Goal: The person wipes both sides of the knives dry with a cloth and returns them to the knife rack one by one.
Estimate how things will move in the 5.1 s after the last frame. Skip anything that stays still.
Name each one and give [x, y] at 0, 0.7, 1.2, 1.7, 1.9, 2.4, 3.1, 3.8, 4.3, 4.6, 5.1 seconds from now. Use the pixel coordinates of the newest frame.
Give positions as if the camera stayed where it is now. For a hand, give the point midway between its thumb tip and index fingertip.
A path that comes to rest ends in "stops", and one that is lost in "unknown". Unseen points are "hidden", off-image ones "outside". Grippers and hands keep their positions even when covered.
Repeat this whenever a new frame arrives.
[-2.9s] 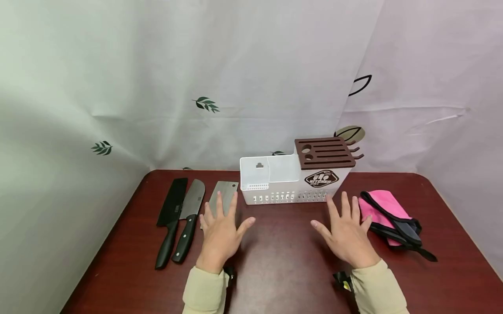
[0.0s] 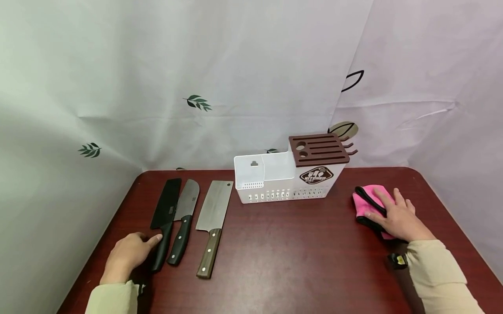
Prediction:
black kitchen knife: [165, 219] [165, 219] [165, 218] [164, 217] [162, 216] [163, 216] [157, 206] [180, 190] [197, 185] [222, 188] [254, 196]
pink cloth with black trim: [377, 209] [376, 210] [376, 209] [376, 208] [377, 208] [382, 205] [389, 192] [376, 188] [371, 187] [363, 189] [353, 189]
left hand: [146, 239] [154, 251] [155, 251] [153, 242] [151, 240] [153, 237] [149, 233] [165, 226] [178, 228] [196, 234] [227, 244]
right hand: [372, 203] [371, 211] [375, 212] [384, 215] [385, 214] [392, 212] [395, 195] [382, 192] [377, 190] [369, 190] [359, 194]

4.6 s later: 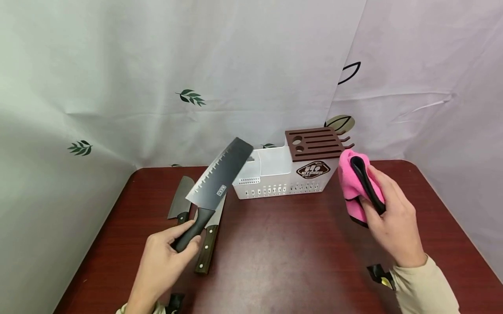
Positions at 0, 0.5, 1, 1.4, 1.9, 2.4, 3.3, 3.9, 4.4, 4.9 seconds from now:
black kitchen knife: [213, 189] [247, 197] [271, 207] [280, 211] [284, 213] [287, 214] [285, 214] stops
pink cloth with black trim: [360, 184] [350, 184] [337, 184] [330, 188] [325, 190] [316, 194] [298, 200] [287, 207] [286, 211] [289, 212]
left hand: [191, 232] [223, 242] [244, 254] [251, 257] [256, 259] [259, 258] [258, 254] stops
right hand: [367, 184] [356, 189] [341, 191] [333, 192] [331, 199] [320, 204] [296, 213] [275, 221] [275, 230] [282, 233]

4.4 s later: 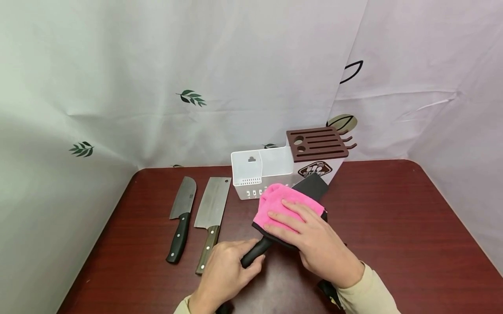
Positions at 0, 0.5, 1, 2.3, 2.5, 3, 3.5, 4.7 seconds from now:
pink cloth with black trim: [287, 213] [290, 214] [299, 212] [320, 196] [321, 195] [319, 195] [309, 199] [293, 210]
right hand: [277, 232] [283, 234] [295, 232] [318, 208] [318, 205] [314, 203] [303, 211] [285, 227]

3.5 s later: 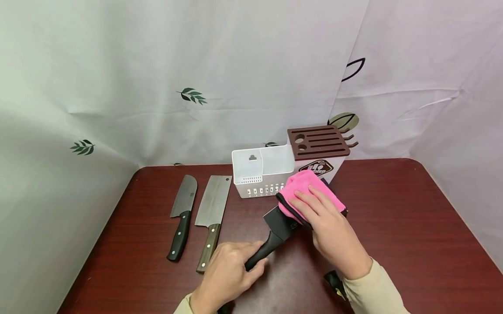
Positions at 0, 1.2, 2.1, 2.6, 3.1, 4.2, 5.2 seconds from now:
pink cloth with black trim: [310, 198] [293, 209] [298, 213] [312, 204] [323, 196] [342, 181] [342, 181]
left hand: [263, 257] [263, 256] [259, 254] [259, 255] [259, 257] [256, 258] [253, 251]
right hand: [303, 210] [286, 226] [300, 234] [313, 222] [323, 212] [347, 188] [347, 186]

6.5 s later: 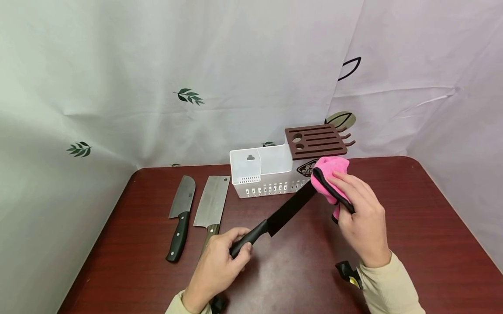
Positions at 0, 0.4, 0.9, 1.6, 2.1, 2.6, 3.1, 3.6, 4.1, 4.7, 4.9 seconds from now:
pink cloth with black trim: [331, 181] [322, 184] [317, 186] [309, 188] [298, 196] [288, 206] [286, 218] [293, 223] [305, 208] [317, 193] [318, 191]
right hand: [336, 188] [328, 195] [322, 198] [311, 203] [302, 212] [292, 222] [287, 236] [292, 239] [308, 220] [322, 201] [324, 197]

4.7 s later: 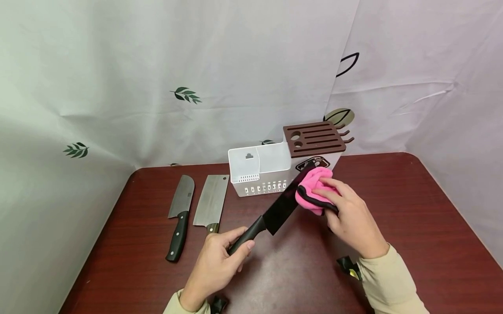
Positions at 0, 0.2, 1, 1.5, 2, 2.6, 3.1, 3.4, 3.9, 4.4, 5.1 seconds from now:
pink cloth with black trim: [316, 191] [317, 189] [305, 192] [290, 203] [286, 212] [293, 223] [300, 220] [306, 216] [315, 206] [318, 190] [332, 179]
left hand: [251, 246] [251, 245] [254, 245] [253, 246] [249, 248] [248, 247] [248, 247] [248, 247] [248, 248] [247, 244] [242, 239]
right hand: [321, 199] [323, 195] [310, 205] [295, 215] [292, 227] [294, 238] [302, 236] [306, 227] [314, 218] [324, 202] [340, 188]

